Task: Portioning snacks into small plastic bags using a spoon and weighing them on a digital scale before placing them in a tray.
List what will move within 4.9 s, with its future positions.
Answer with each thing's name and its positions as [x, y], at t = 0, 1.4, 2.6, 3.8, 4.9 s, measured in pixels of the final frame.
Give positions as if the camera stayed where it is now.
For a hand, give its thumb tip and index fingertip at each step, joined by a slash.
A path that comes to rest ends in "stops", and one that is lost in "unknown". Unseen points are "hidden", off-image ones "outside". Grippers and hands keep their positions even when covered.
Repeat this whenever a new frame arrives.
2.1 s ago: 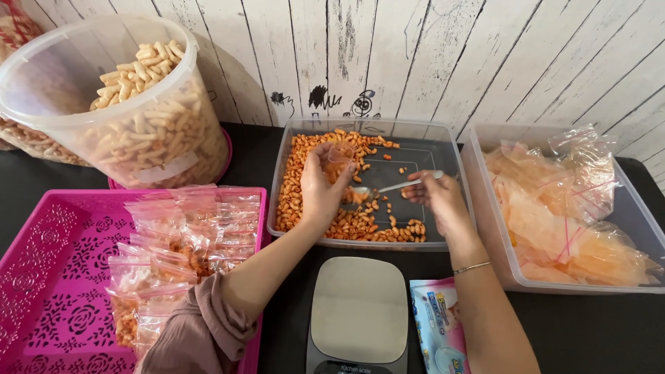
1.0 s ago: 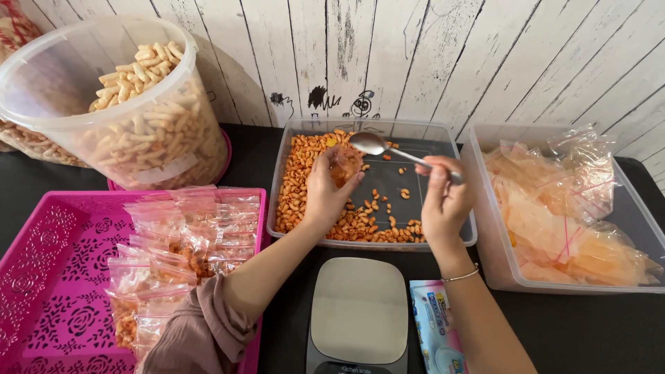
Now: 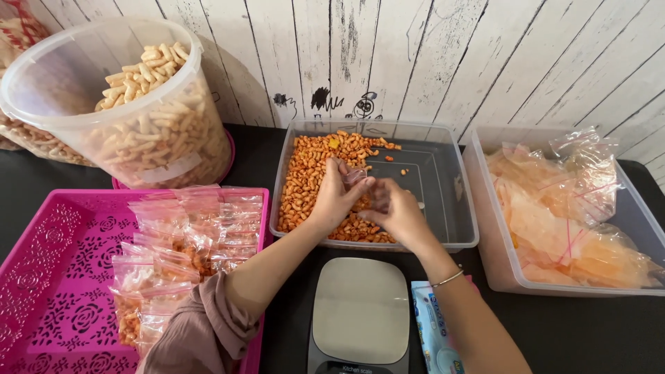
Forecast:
small clear zip bag: [359, 188] [370, 200] [375, 202] [362, 294] [362, 294]
left hand: [372, 181]/[348, 175] [378, 194]/[364, 184] [378, 195]/[367, 181] [343, 260]/[339, 244] [347, 259]/[344, 252]
right hand: [356, 217]/[372, 190] [369, 201]/[367, 193] [379, 193]/[379, 188] [393, 260]/[396, 247] [382, 269]/[386, 255]

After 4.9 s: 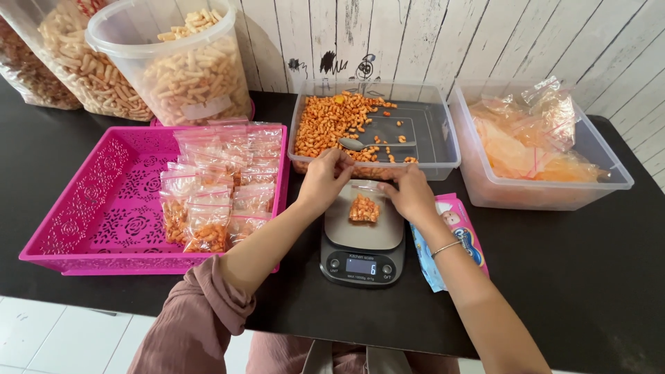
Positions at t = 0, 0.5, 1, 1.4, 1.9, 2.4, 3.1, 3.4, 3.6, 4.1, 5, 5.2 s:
small clear zip bag: [365, 203] [366, 200] [372, 198] [371, 186] [278, 175] [140, 226] [173, 231] stops
left hand: [353, 170]/[350, 164] [365, 176]/[363, 169] [366, 181]/[365, 172] [363, 174]/[364, 164] [260, 155]/[265, 153] [120, 201]/[129, 205] [181, 254]/[174, 220] [189, 247]/[179, 212] [184, 230]/[170, 218] [183, 205]/[177, 201] [215, 176]/[211, 169] [263, 160]/[263, 153]
right hand: [381, 185]/[385, 177] [377, 176]/[377, 171] [380, 182]/[383, 169] [397, 168]/[400, 157] [385, 135]/[387, 131] [380, 141]/[382, 140] [377, 148]/[379, 146] [375, 149]/[377, 148] [374, 150]/[377, 149] [374, 151]/[377, 150] [379, 148]/[380, 145] [392, 144]/[390, 143]

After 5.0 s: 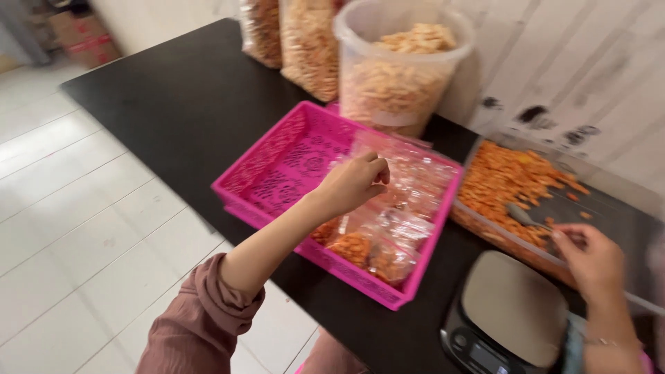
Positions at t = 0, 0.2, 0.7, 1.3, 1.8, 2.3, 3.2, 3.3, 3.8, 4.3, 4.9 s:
small clear zip bag: hidden hidden hidden hidden hidden hidden outside outside outside [586, 209] [571, 208]
left hand: [382, 189]/[383, 181] [438, 197]/[442, 191] [572, 254]/[565, 247] [591, 259]/[566, 265] [586, 257]/[565, 265] [585, 256]/[564, 265] [588, 257]/[565, 264] [587, 257]/[564, 264] [585, 248]/[569, 256] [570, 180]/[581, 194] [557, 186]/[555, 187]
right hand: [556, 234]/[557, 232] [577, 240]/[575, 236] [609, 277]/[610, 269] outside outside outside outside outside outside [601, 219]/[606, 206] [607, 224]/[615, 216]

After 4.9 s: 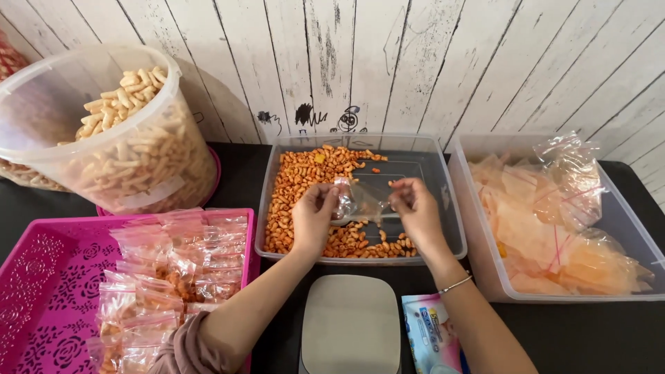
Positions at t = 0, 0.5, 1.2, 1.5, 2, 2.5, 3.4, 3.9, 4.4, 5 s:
metal spoon: [366, 217] [366, 217] [366, 217] [366, 217] [366, 217] [366, 217] [376, 208] [389, 211] [414, 175] [379, 196]
small clear zip bag: [359, 201] [356, 210] [363, 198] [371, 211] [376, 214] [369, 213] [341, 192] [339, 192] [342, 195] [349, 205]
left hand: [334, 190]/[337, 189] [360, 202]/[353, 203] [363, 209]/[350, 203] [383, 235]/[376, 186] [380, 229]/[379, 199] [379, 226]/[370, 202] [355, 195]/[337, 177] [355, 196]/[336, 174] [362, 202]/[338, 177] [366, 212]/[346, 186]
right hand: [393, 198]/[395, 188] [358, 221]/[360, 201] [373, 208]/[363, 211] [380, 208]/[371, 210] [375, 213]/[367, 213] [385, 197]/[376, 203] [396, 192]/[387, 194] [418, 191]/[407, 192] [469, 168]/[460, 164] [401, 188]/[391, 186]

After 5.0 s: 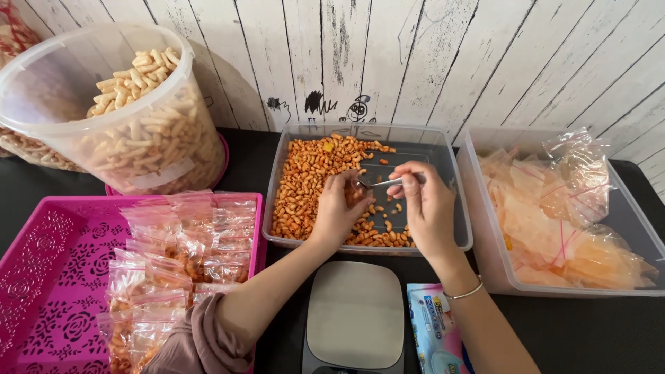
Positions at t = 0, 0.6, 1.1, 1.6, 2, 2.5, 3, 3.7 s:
metal spoon: [387, 183] [407, 186] [393, 190] [401, 172] [375, 206] [389, 193] [411, 164] [392, 173]
small clear zip bag: [355, 193] [346, 181] [344, 178] [345, 178] [342, 177] [334, 177] [348, 186] [350, 186]
left hand: [372, 200]/[353, 174] [352, 183]/[341, 162] [357, 183]/[337, 158] [358, 184]/[339, 160] [356, 183]/[334, 157] [348, 178]/[324, 156] [363, 190]/[343, 166] [361, 192]/[342, 166]
right hand: [410, 175]/[399, 173] [441, 165]/[432, 170] [428, 171]/[416, 175] [437, 173]/[423, 166] [409, 187]/[392, 190] [436, 174]/[419, 177] [470, 157]/[451, 159] [428, 173]/[413, 170]

